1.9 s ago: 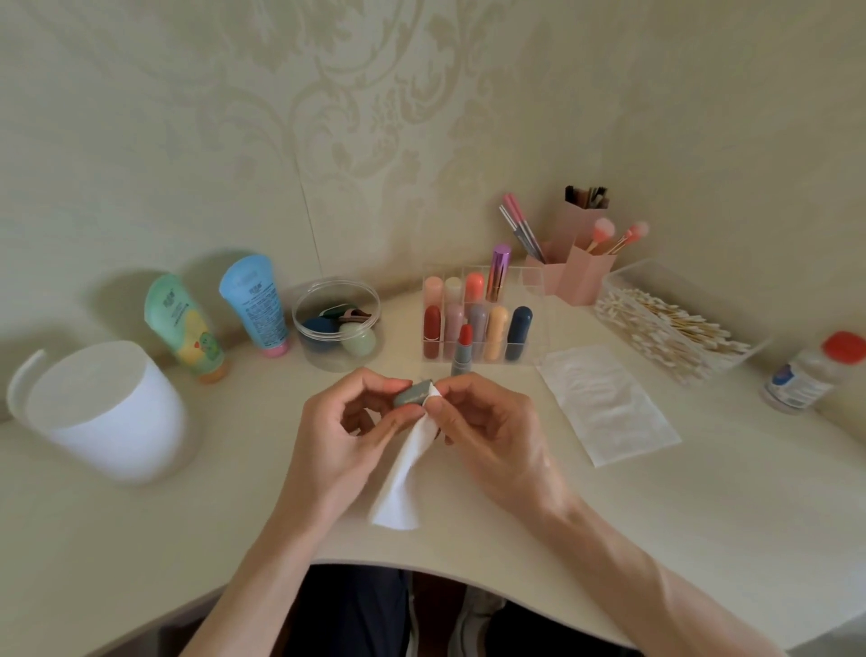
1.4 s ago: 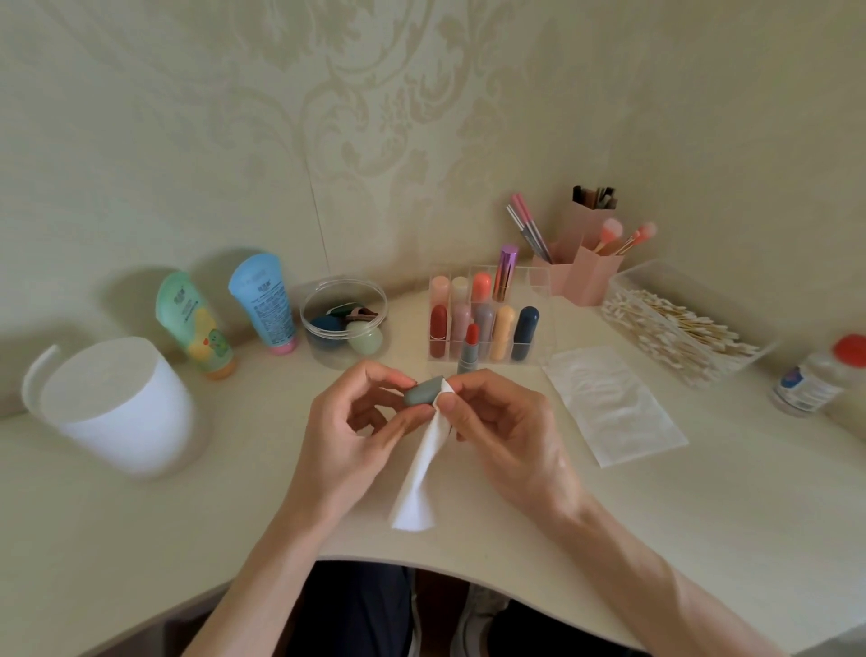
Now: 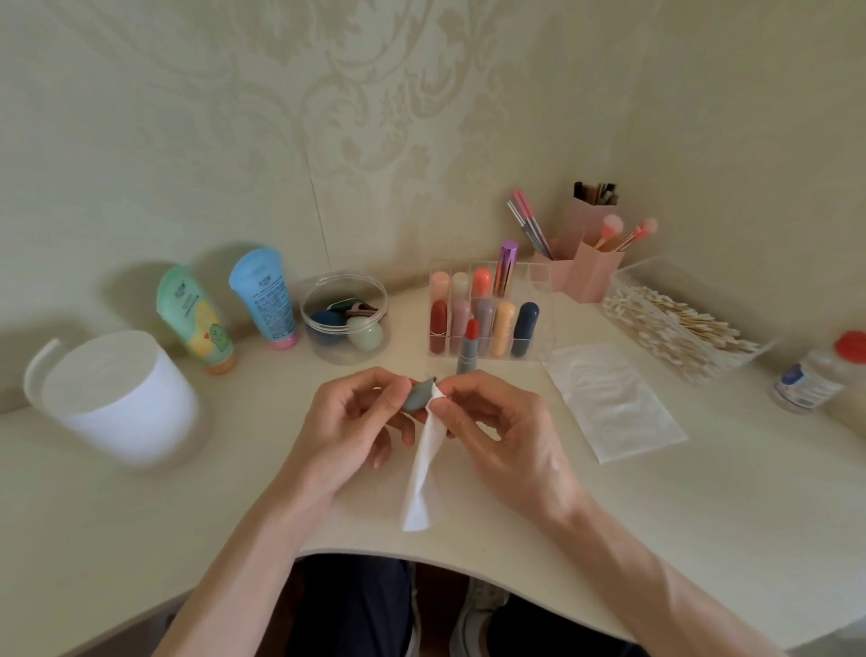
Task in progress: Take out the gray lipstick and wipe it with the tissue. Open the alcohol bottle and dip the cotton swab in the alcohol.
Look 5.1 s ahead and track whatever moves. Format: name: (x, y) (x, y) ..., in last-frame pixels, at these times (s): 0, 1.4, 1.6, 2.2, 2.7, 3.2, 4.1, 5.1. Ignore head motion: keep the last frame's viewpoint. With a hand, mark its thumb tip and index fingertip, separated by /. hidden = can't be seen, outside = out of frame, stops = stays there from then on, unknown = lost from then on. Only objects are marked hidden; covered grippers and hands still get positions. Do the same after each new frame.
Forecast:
gray lipstick cap: (418, 396) (439, 404) (440, 403) (441, 415) (415, 386) (417, 383) (391, 386) (392, 380)
folded white tissue: (422, 467) (423, 447) (434, 473) (443, 477) (531, 459) (525, 452) (616, 468) (616, 468)
small clear alcohol bottle: (812, 381) (812, 381) (812, 381) (812, 381) (812, 381) (812, 381) (812, 381) (836, 379)
left hand: (406, 382)/(419, 398) (441, 444)/(438, 410) (433, 393)/(443, 371) (429, 428)/(444, 403) (415, 398)/(418, 372) (417, 400)/(423, 369) (387, 400)/(409, 377) (557, 473)/(562, 446)
right hand: (442, 403)/(435, 399) (467, 421)/(451, 420) (464, 410)/(457, 408) (464, 423)/(455, 426) (522, 382)/(505, 370) (502, 401)/(494, 367) (554, 361)/(538, 352) (769, 343)/(789, 311)

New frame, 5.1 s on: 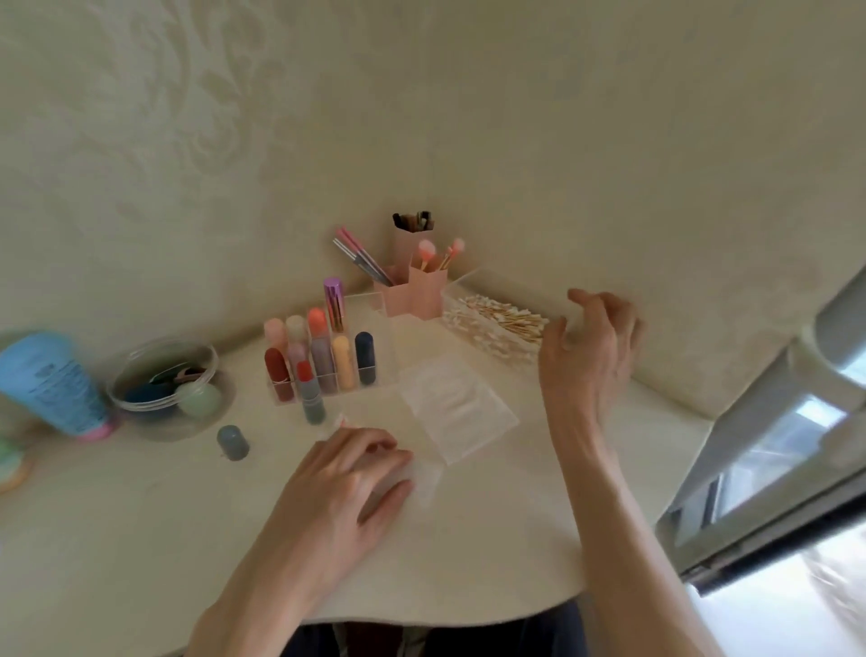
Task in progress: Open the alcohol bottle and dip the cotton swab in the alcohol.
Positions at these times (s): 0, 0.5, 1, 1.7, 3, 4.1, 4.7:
small clear alcohol bottle: (605, 345) (612, 342) (470, 372) (278, 490) (260, 480) (270, 475) (270, 475)
red bottle cap: (613, 317) (615, 317) (493, 325) (291, 447) (316, 497) stops
left hand: (406, 487)/(410, 460) (429, 449)/(428, 425) (438, 438)/(423, 382) (310, 503)/(293, 449) (283, 500)/(260, 460) (269, 511)/(224, 471) (458, 448)/(462, 425)
right hand: (556, 327)/(565, 298) (604, 326)/(610, 303) (494, 334)/(493, 303) (290, 455)/(299, 440) (306, 518)/(305, 485) (514, 318)/(506, 312) (518, 325)/(507, 325)

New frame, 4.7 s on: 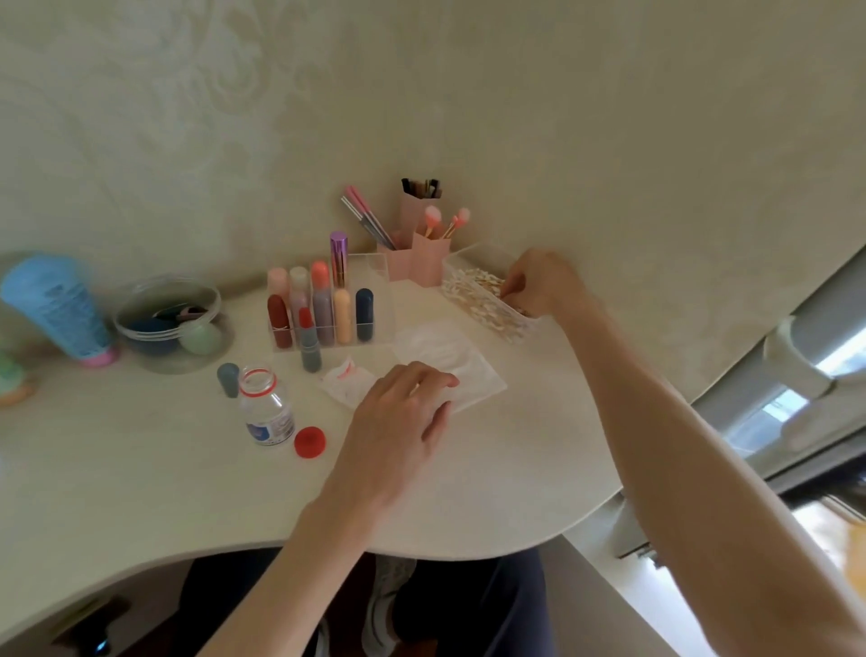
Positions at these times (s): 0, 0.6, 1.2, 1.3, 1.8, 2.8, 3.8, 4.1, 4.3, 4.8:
small clear alcohol bottle: (267, 410) (267, 410) (267, 410) (267, 410) (267, 410) (229, 407) stops
cotton swab: hidden (508, 283) (412, 288) (366, 302) (294, 329) (288, 345) (272, 372) stops
left hand: (445, 404)/(451, 384) (449, 412)/(454, 390) (409, 427)/(421, 404) (373, 442)/(381, 419) (292, 437)/(238, 389) (262, 419)/(235, 370) stops
right hand: (514, 300)/(503, 299) (513, 289)/(510, 290) (416, 297)/(399, 282) (381, 308)/(370, 295) (301, 311)/(306, 311) (305, 340)/(303, 337) (292, 368)/(282, 370) (295, 363)/(292, 361) (294, 365)/(289, 365) (295, 358)/(289, 356)

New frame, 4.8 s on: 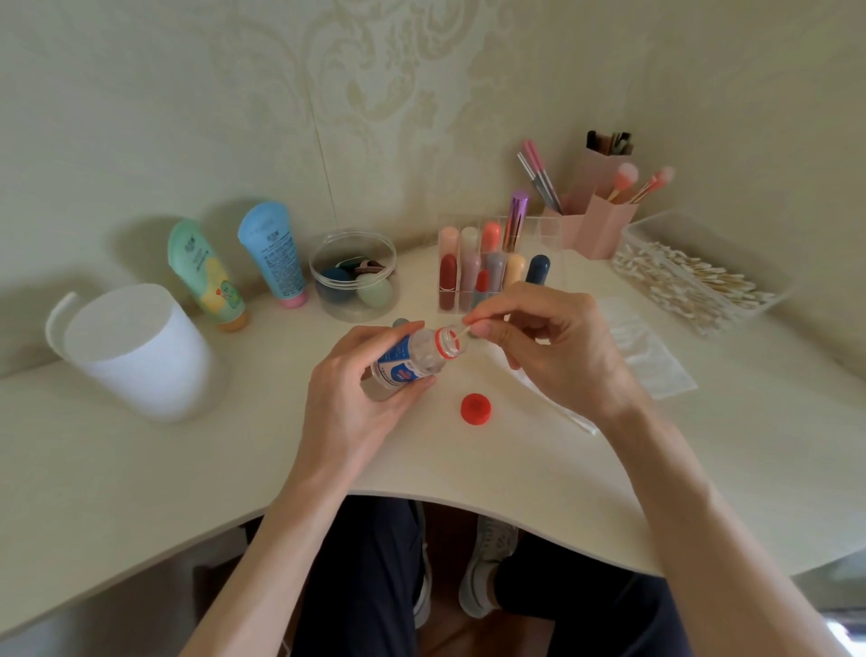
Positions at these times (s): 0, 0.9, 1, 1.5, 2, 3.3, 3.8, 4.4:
cotton swab: (460, 335) (459, 335) (459, 334) (461, 330) (461, 331) (485, 302) (485, 303) (474, 319)
right hand: (479, 323)/(472, 320) (479, 324)/(466, 324) (479, 323)/(466, 324) (481, 319)/(469, 317) (479, 322)/(470, 319) (521, 280)/(518, 292) (514, 286)/(512, 293) (501, 300)/(502, 308)

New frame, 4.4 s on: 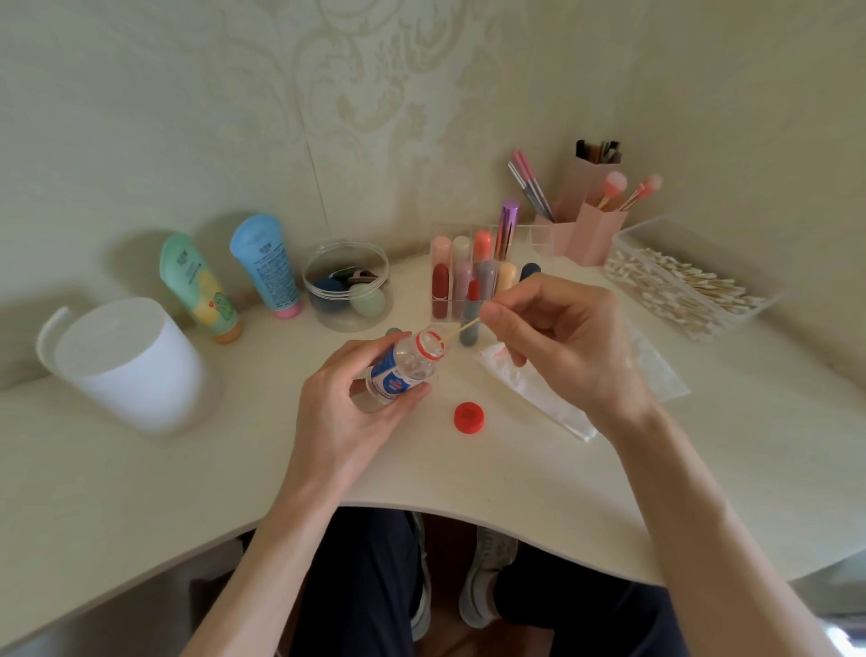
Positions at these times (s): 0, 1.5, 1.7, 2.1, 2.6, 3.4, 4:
red bottle cap: (468, 417) (468, 417) (468, 417) (468, 417) (468, 417) (461, 412) (425, 329)
cotton swab: (464, 328) (497, 361) (490, 378) (493, 360) (437, 367) (333, 359) (358, 321)
left hand: (422, 387)/(404, 338) (434, 393)/(415, 356) (444, 407)/(420, 362) (447, 416)/(410, 347) (444, 381)/(453, 373) (338, 365)/(341, 364) (433, 400)/(396, 334)
right hand: (490, 309)/(491, 317) (499, 378)/(506, 381) (494, 390)/(500, 394) (499, 379)/(506, 381) (454, 402)/(474, 382) (456, 425)/(464, 410) (432, 346)/(430, 328)

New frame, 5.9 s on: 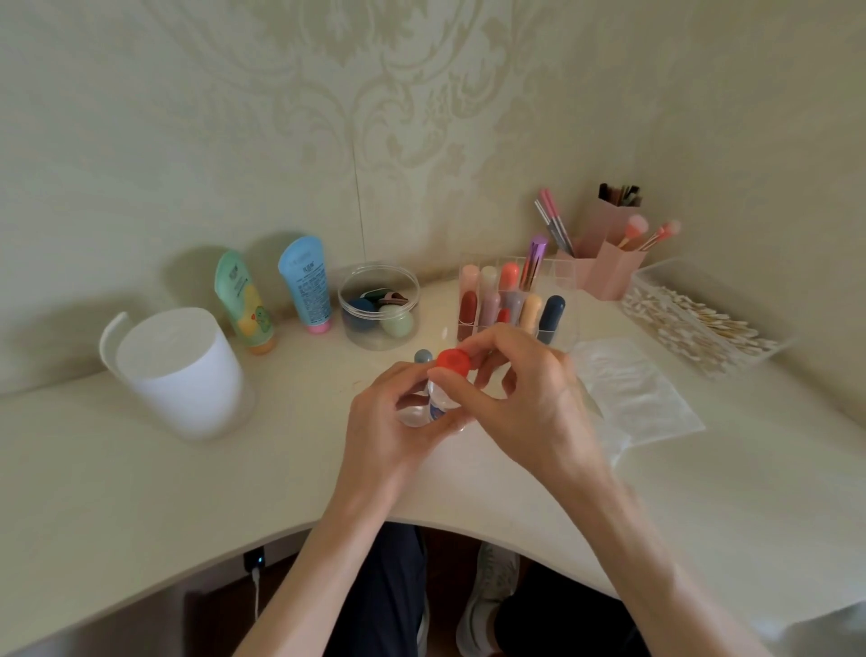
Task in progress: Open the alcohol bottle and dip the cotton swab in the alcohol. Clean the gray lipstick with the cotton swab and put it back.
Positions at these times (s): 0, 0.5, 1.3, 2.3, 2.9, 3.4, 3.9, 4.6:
small clear alcohol bottle: (444, 394) (443, 394) (471, 403) (810, 386) (816, 378) stops
red bottle cap: (452, 363) (450, 363) (485, 375) (851, 352) (854, 344) stops
cotton swab: (444, 341) (455, 345) (473, 350) (687, 391) (621, 384) (552, 390) (589, 352) (572, 312)
left hand: (477, 409)/(459, 375) (471, 414)/(457, 385) (504, 418)/(486, 379) (674, 416)/(694, 400) (596, 402)/(623, 399) (559, 386)/(545, 371) (516, 358)/(484, 350) (522, 363)/(511, 361)
right hand: (440, 372)/(459, 361) (431, 372)/(449, 357) (470, 388)/(480, 356) (814, 358)/(861, 336) (654, 399)/(651, 393) (569, 381)/(565, 386) (595, 350)/(588, 359) (589, 316)/(576, 313)

